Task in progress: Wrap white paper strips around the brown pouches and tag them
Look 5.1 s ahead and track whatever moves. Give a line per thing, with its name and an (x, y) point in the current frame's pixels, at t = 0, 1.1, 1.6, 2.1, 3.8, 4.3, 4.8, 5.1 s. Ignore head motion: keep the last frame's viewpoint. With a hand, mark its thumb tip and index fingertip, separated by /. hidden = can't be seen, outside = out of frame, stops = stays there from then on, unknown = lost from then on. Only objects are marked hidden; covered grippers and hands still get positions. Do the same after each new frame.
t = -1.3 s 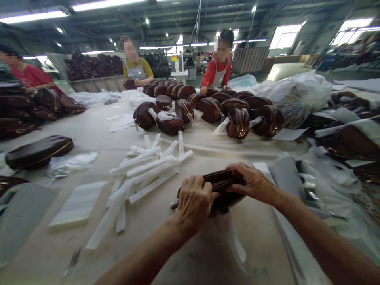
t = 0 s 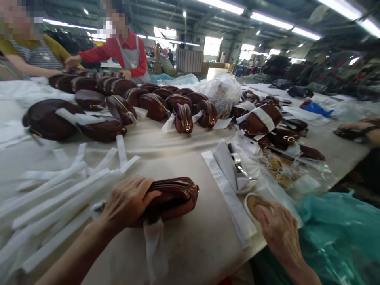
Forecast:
brown leather pouch: (163, 201) (144, 191) (157, 204) (184, 208) (190, 200) stops
wide white paper wrapping strip: (154, 247) (145, 224) (147, 243) (176, 231) (192, 199) (192, 203) (191, 207) (191, 210)
narrow white paper strip: hidden hidden hidden hidden hidden (80, 203) (125, 153) (175, 166)
left hand: (157, 190)/(152, 187) (135, 167)/(133, 175) (155, 172)/(149, 182) (187, 176)/(175, 185) (185, 176)/(182, 176) unknown
right hand: (256, 209)/(254, 205) (192, 201)/(191, 205) (196, 190)/(194, 182) (206, 187)/(201, 180) (177, 169)/(176, 169) (95, 188)/(89, 192) (138, 159)/(134, 156) (184, 167)/(184, 169)

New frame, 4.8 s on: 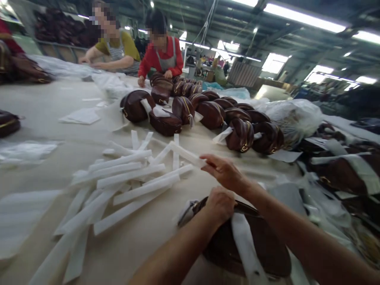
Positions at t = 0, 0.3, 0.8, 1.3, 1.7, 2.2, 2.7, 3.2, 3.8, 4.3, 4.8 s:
brown leather pouch: (242, 238) (243, 238) (243, 245) (242, 245) (244, 246) (242, 247) (240, 248) (245, 245) (242, 242) (242, 242) (245, 244)
wide white paper wrapping strip: (241, 249) (240, 252) (236, 254) (237, 253) (241, 250) (243, 251) (245, 251) (251, 262) (244, 264) (241, 263) (245, 262)
narrow white paper strip: (189, 156) (227, 187) (242, 203) (233, 195) hidden hidden hidden hidden (219, 202) (219, 202) hidden
right hand: (203, 168)/(199, 163) (243, 195)/(238, 195) (241, 199)/(240, 202) (234, 189)/(238, 189) (242, 203)/(242, 197) (245, 222)/(241, 219) (259, 249)/(240, 233) (266, 280)/(245, 240) (256, 278)/(240, 257) stops

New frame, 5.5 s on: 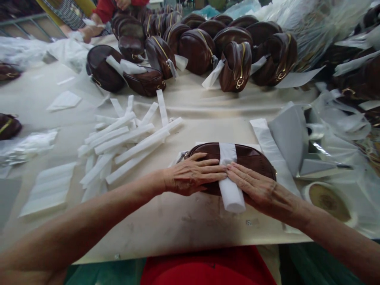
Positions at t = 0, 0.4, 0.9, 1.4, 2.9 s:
left hand: (207, 186)/(226, 176) (205, 189)/(220, 185) (237, 201)/(226, 184) (231, 207)/(229, 180) (228, 196)/(231, 185)
right hand: (241, 185)/(225, 172) (239, 189)/(223, 177) (240, 190)/(227, 178) (234, 203)/(226, 177) (245, 212)/(235, 206)

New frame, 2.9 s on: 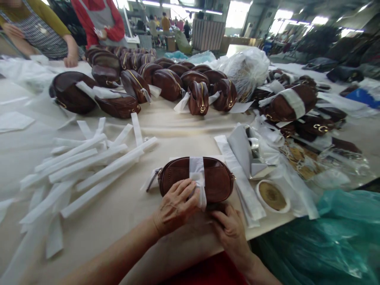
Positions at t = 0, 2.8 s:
brown leather pouch: (196, 180) (187, 169)
wide white paper wrapping strip: (198, 180) (185, 174)
left hand: (199, 203)/(201, 192) (180, 185)/(187, 165)
right hand: (216, 216)/(208, 213) outside

